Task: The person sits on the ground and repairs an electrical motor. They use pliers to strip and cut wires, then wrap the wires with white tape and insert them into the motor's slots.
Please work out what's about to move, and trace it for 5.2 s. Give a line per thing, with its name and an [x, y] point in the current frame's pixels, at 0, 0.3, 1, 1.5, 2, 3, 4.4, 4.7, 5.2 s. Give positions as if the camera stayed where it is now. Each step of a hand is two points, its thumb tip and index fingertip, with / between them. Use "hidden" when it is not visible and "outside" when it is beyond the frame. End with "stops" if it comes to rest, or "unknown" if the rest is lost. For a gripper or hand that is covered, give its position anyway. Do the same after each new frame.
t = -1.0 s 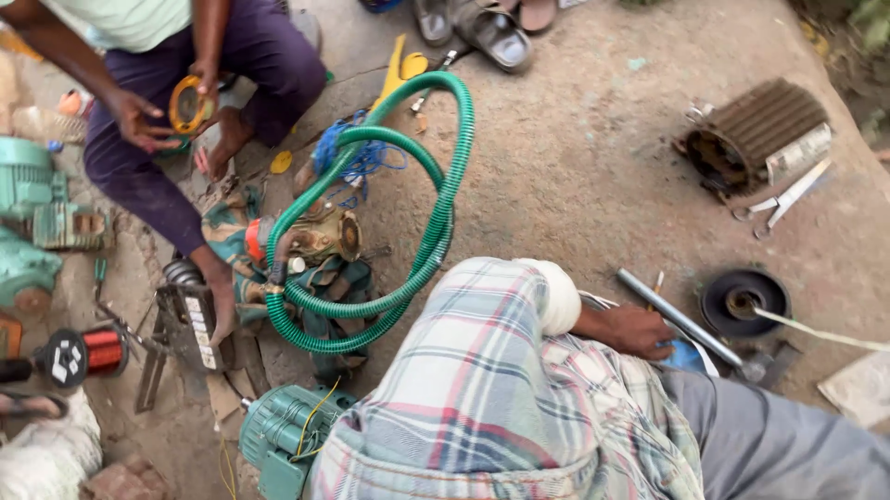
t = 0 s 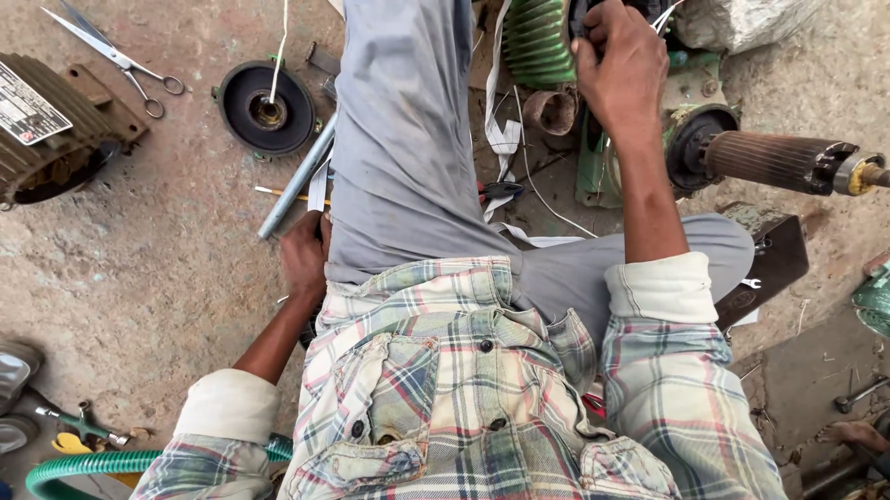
silver metal scissors: [120, 60] [120, 60] [120, 60] [120, 60] [119, 59] [118, 59] [546, 96] [551, 99] [552, 92]
left hand: [325, 214]/[320, 231] [328, 214]/[324, 233] [327, 213]/[323, 232] [324, 217]/[322, 230] [351, 196]/[349, 200] [174, 69]/[101, 45] [529, 169]/[516, 76] [533, 166]/[525, 76] [528, 165]/[523, 83]
right hand: [587, 47]/[599, 24] [592, 31]/[604, 33] [597, 59]/[609, 65] [591, 66]/[603, 56] [652, 0]/[656, 4] [580, 100]/[574, 79] [540, 69]/[536, 39] [539, 79]/[543, 37] [545, 79]/[552, 36]

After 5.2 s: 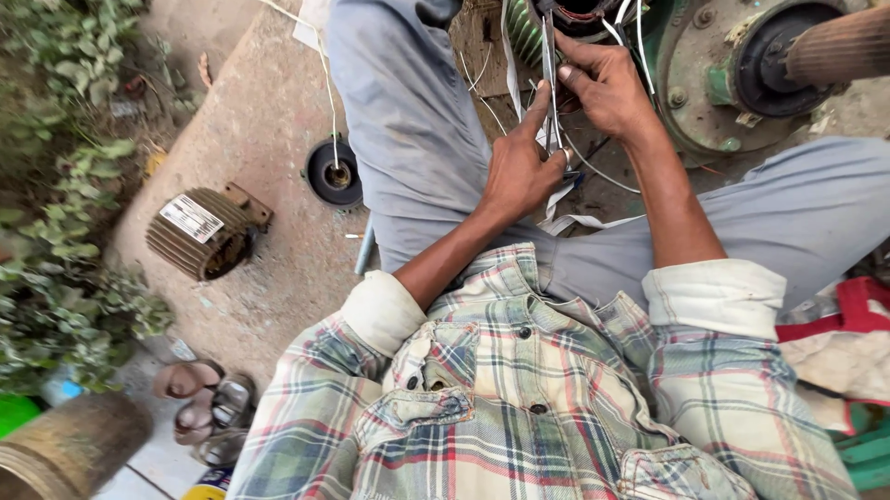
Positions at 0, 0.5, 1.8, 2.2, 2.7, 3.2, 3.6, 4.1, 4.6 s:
silver metal scissors: [551, 83] [556, 71] [564, 47] [563, 41] [540, 67] [555, 65] [564, 68] stops
left hand: [561, 156]/[534, 82] [561, 144]/[546, 72] [563, 141]/[551, 50] [564, 130]/[553, 40] [562, 131]/[528, 46] [572, 141]/[549, 59] [585, 142]/[563, 50] [589, 135]/[566, 56] [588, 134]/[560, 59]
right hand: [559, 69]/[551, 27] [569, 62]/[564, 21] [581, 60]/[571, 23] [582, 60]/[573, 23] [585, 38]/[584, 13] outside/[610, 4] outside/[621, 6] outside/[610, 2] [597, 14]/outside

